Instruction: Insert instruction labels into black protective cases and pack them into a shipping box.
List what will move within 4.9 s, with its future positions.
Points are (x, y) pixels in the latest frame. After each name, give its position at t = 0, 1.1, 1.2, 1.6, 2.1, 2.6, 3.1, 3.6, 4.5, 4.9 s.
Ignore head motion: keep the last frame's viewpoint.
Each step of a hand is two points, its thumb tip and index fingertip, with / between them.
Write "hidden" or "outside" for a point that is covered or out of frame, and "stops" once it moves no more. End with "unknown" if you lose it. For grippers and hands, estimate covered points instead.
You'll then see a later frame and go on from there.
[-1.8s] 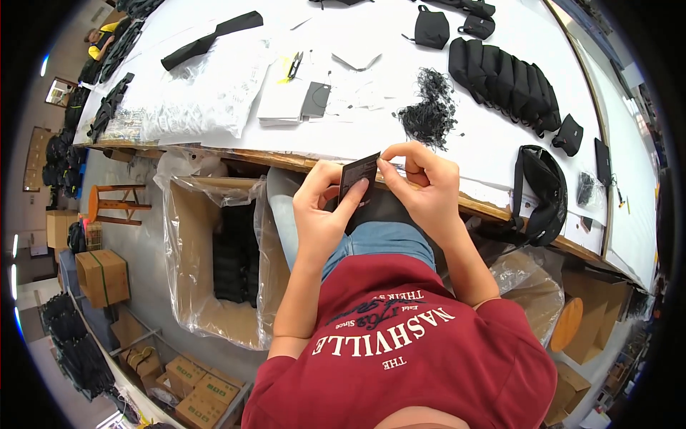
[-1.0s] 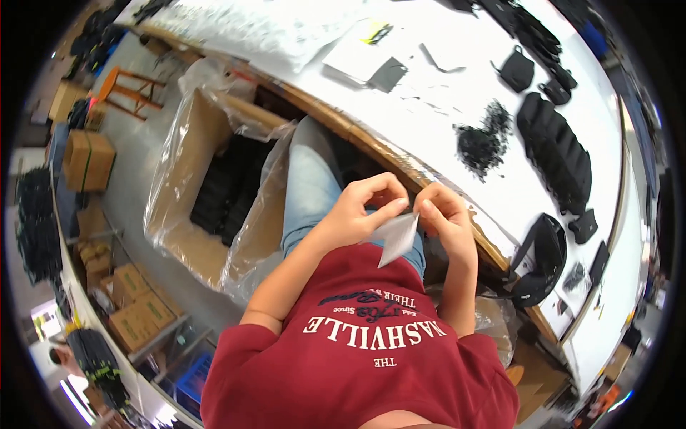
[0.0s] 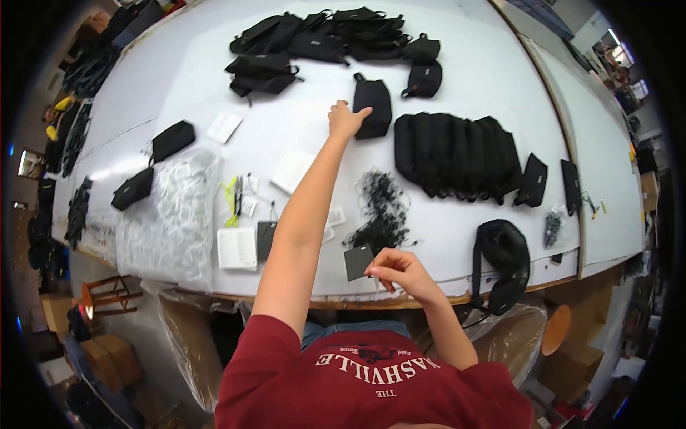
dark hang tag with string: (359, 263) (416, 230) (416, 229) (415, 224) (415, 217) (411, 228) (404, 235) (430, 263) (440, 274) (453, 278)
black zip pouch: (372, 107) (388, 164) (397, 170) (397, 172) (426, 169) (422, 180) (419, 185) (385, 192) (426, 240) (423, 241)
left hand: (370, 111)/(342, 103) (378, 212)/(372, 209) (380, 212)/(378, 208) (367, 204)/(365, 200) (399, 199)/(397, 199) (406, 210)/(403, 211) (399, 222)/(392, 218) (415, 261)/(407, 259) (395, 263)/(406, 248) (379, 262)/(387, 251)
right hand: (372, 269)/(370, 274) (417, 223)/(418, 225) (407, 212)/(407, 214) (393, 215)/(393, 214) (430, 193)/(423, 198) (421, 199)/(415, 202) (413, 219)/(411, 224) (373, 217)/(384, 201) (433, 236)/(441, 232) (462, 237)/(431, 207)

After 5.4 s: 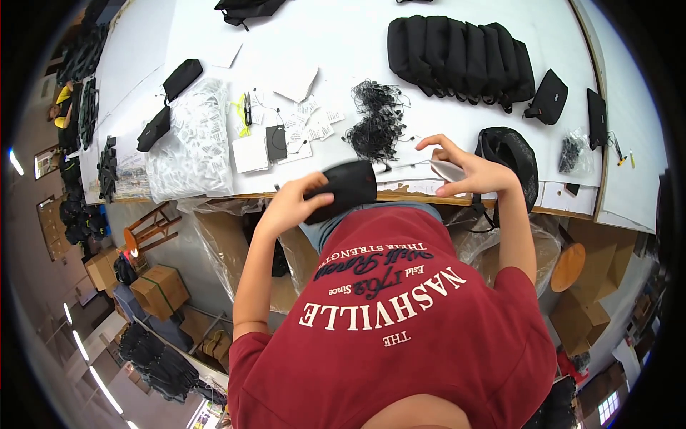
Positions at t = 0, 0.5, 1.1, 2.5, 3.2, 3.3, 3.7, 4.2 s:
dark hang tag with string: (446, 171) (416, 104) (356, 176) hidden hidden hidden hidden hidden
black zip pouch: (343, 189) (360, 215) (353, 197) (312, 135) (350, 156) (337, 151) (317, 144) (349, 145)
left hand: (331, 198)/(321, 189) (350, 225)/(342, 218) (352, 203)/(349, 193) (311, 130)/(305, 115) (349, 138)/(349, 125) (335, 129)/(338, 120) (308, 121)/(316, 113) (311, 143)/(283, 123)
right hand: (439, 189)/(422, 150) (425, 94)/(417, 115) (366, 185)/(386, 180) (351, 159)/(353, 150) (379, 118)/(381, 111) (369, 143)/(370, 138) (363, 185)/(365, 179) (377, 151)/(371, 114)

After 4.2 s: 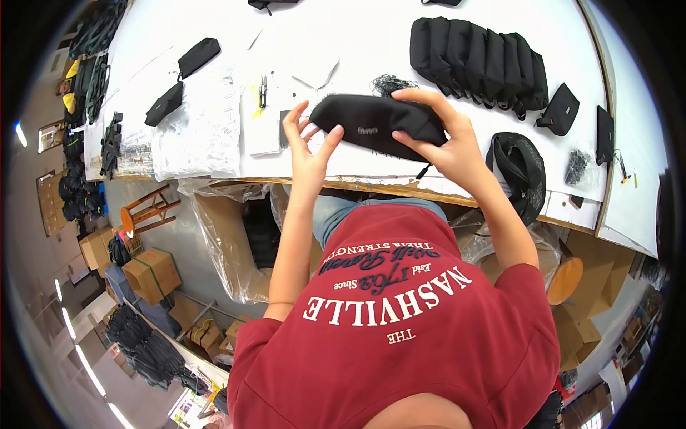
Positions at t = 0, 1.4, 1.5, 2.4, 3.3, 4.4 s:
black zip pouch: (377, 124) (556, 73) stops
black zip pouch: (419, 46) (419, 46) (419, 46) (420, 46) (352, 18) (379, 16)
black zip pouch: (438, 51) (438, 51) (438, 51) (441, 42) (374, 26) (410, 27)
black zip pouch: (458, 57) (458, 57) (458, 57) (458, 57) (458, 57) (445, 36)
left hand: (331, 125)/(305, 103) (401, 61)/(390, 53) (403, 54)/(386, 46) (416, 30)/(399, 11) (361, 32)/(347, 28) (413, 37)/(390, 13)
right hand: (400, 137)/(399, 99) (540, 84)/(542, 72) (474, 57)/(472, 42) (434, 63)/(450, 48) (384, 29)/(388, 22) (433, 51)/(434, 36)

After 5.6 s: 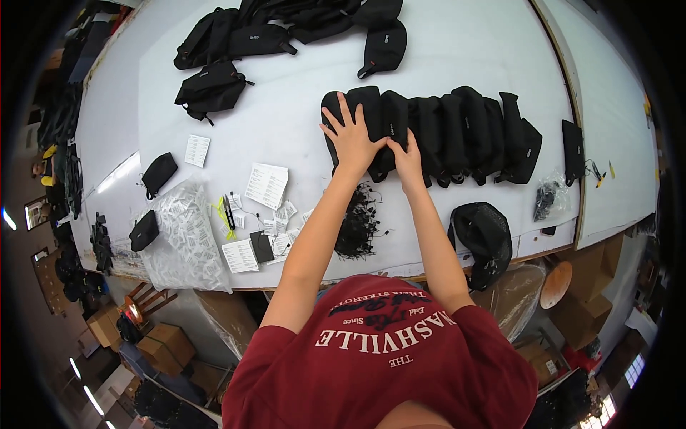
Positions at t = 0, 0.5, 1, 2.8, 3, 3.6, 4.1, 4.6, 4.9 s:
black zip pouch: (333, 116) (316, 111) (310, 122) (327, 140) stops
black zip pouch: (366, 116) (337, 119) (330, 124) (345, 131) stops
black zip pouch: (394, 120) (385, 127) (349, 122) (364, 131) stops
black zip pouch: (417, 127) (417, 127) (417, 127) (415, 129) (383, 128) stops
black zip pouch: (432, 136) (432, 136) (432, 136) (432, 136) (432, 136) (432, 136) (432, 136) (430, 125) (401, 121)
left hand: (386, 140)/(358, 106) (336, 133)/(329, 104) (319, 130)/(308, 104) (365, 135)/(357, 109) (359, 135)/(351, 109) (364, 131)/(356, 105) (390, 131)/(381, 103) (386, 129)/(377, 102) (399, 135)/(404, 113)
right hand: (387, 139)/(398, 125) (386, 139)/(395, 117) (348, 137)/(363, 116) (416, 135)/(425, 112) (400, 135)/(402, 116) (396, 134)/(394, 119) (390, 138)/(389, 125) (425, 147)/(440, 126) (399, 136)/(409, 119)

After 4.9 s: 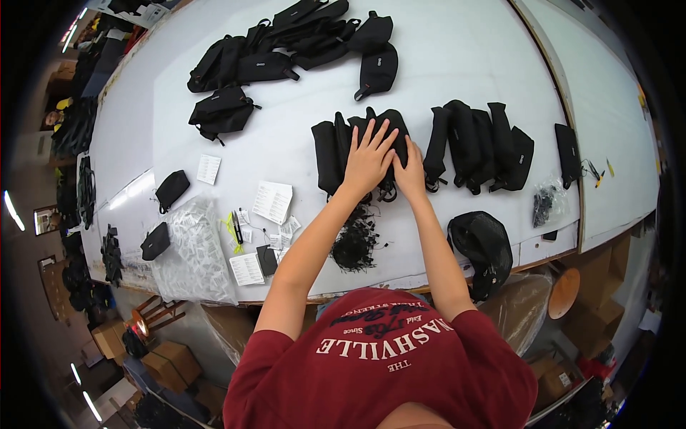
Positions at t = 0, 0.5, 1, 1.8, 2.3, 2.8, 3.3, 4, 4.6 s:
black zip pouch: (503, 143) (503, 143) (503, 143) (503, 143) (503, 143) (503, 143) (503, 143) (503, 143) (454, 137)
black zip pouch: (325, 157) (325, 157) (325, 157) (325, 157) (325, 157) (325, 157) (325, 157) (325, 157) (308, 158)
black zip pouch: (436, 145) (436, 145) (423, 138) (408, 147) (402, 137) stops
black zip pouch: (464, 140) (464, 140) (464, 140) (454, 132) (416, 138) (418, 145) (424, 139) (417, 136) (417, 136)
black zip pouch: (485, 146) (485, 146) (485, 146) (485, 146) (485, 146) (474, 131) (480, 136) (444, 143) (433, 144)
left hand: (393, 151)/(397, 130) (393, 154)/(393, 132) (388, 156)/(387, 132) (409, 160)/(404, 130) (423, 153)/(422, 130) (418, 153)/(418, 128) (429, 154)/(432, 131) (442, 151)/(443, 128) (296, 152)/(276, 144)
right hand: (395, 153)/(404, 136) (398, 153)/(401, 140) (438, 145)/(443, 122) (456, 156)/(469, 133) (423, 155)/(428, 136) (461, 153)/(475, 127) (475, 155)/(495, 136) (466, 144)/(481, 124) (459, 152)/(458, 135)

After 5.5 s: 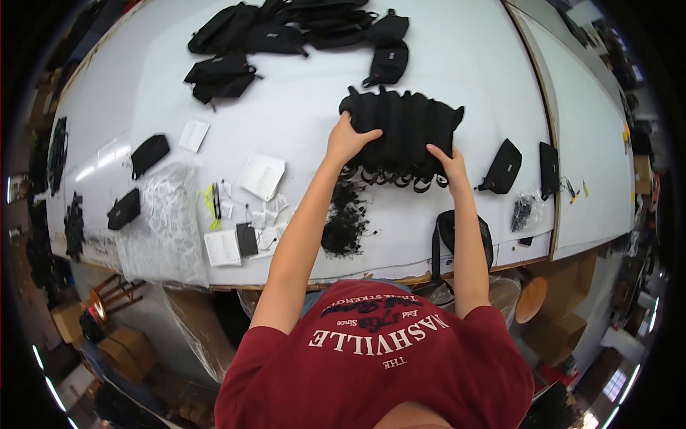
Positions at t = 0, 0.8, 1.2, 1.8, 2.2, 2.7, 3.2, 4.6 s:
black zip pouch: (448, 139) (172, 330) hidden hidden hidden hidden hidden hidden
black zip pouch: (350, 123) (191, 362) hidden hidden hidden hidden hidden hidden
black zip pouch: (361, 129) (177, 362) hidden hidden hidden hidden hidden hidden
black zip pouch: (372, 131) (179, 357) hidden hidden hidden hidden hidden hidden
black zip pouch: (385, 132) (181, 352) hidden hidden hidden hidden hidden hidden
black zip pouch: (398, 134) (177, 349) hidden hidden hidden hidden hidden hidden
black zip pouch: (409, 135) (183, 340) hidden hidden hidden hidden hidden hidden
black zip pouch: (422, 136) (188, 331) hidden hidden hidden hidden hidden hidden
black zip pouch: (435, 138) (220, 302) hidden hidden hidden hidden hidden hidden
clear plastic box liner: (204, 327) (204, 327) (204, 327) (204, 327) (204, 327) (204, 327) (263, 317) (251, 309)
left hand: (380, 133)/(350, 112) (226, 345)/(226, 346) (225, 306)/(223, 308) (223, 293)/(222, 303) (217, 296)/(209, 307) (214, 332)/(205, 339) (263, 384)/(269, 384) (242, 332)/(236, 322)
right hand: (428, 145)/(432, 143) (217, 326)/(208, 303) (215, 292)/(208, 272) (215, 273)/(206, 264) (212, 279)/(200, 276) (200, 289)/(196, 292) (242, 285)/(237, 286) (199, 273)/(195, 275)

